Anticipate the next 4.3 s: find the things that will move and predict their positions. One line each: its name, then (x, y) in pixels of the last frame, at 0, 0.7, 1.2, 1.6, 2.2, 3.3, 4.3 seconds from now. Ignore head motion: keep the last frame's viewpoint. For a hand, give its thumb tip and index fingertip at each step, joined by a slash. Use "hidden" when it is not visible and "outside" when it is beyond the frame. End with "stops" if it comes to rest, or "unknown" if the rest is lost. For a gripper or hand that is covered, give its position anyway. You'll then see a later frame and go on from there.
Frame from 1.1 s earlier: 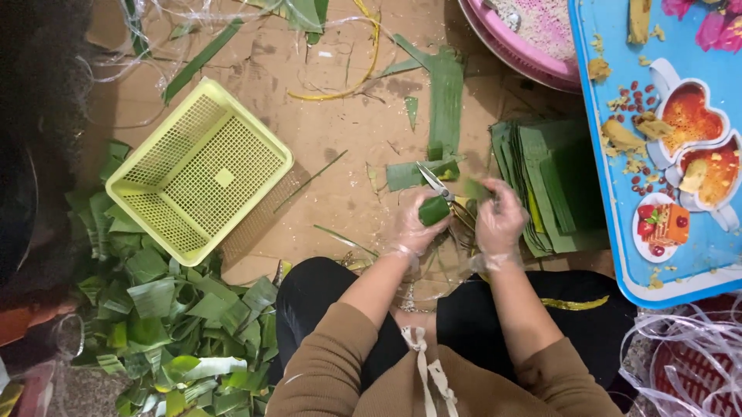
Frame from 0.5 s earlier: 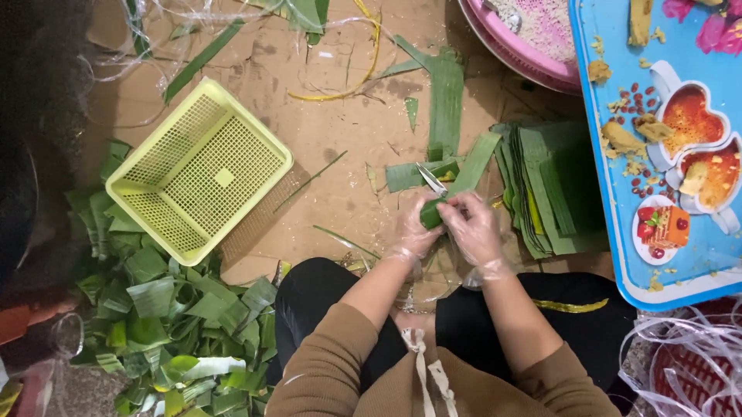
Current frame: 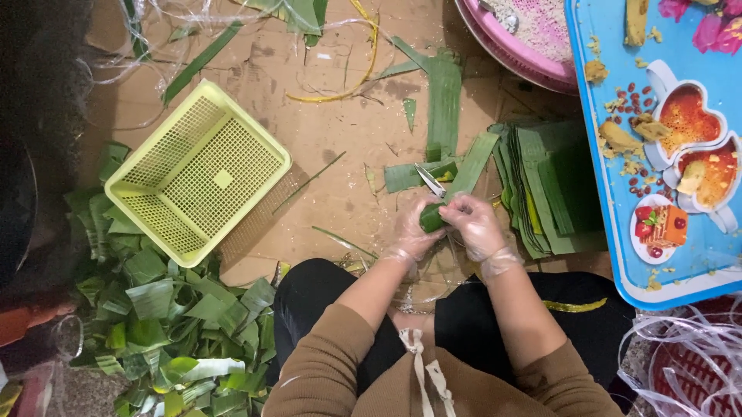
small banana-leaf-wrapped parcel: (432, 218) (430, 213) (427, 213) hidden hidden (427, 211) (434, 201)
banana leaf strip: (471, 167) (465, 180) (423, 228) (431, 217) (415, 227) (427, 211) (434, 201)
left hand: (452, 229)/(441, 200) (453, 219)/(437, 197) (430, 197)/(436, 202) (425, 194)/(434, 204) (425, 208)/(427, 203) (436, 237)/(403, 215) (452, 207)/(432, 189)
right hand: (434, 206)/(443, 210) (452, 171)/(471, 171) (447, 224)/(440, 207) (438, 229)/(434, 211) (430, 217)/(430, 212) (405, 218)/(425, 197) (460, 233)/(465, 208)

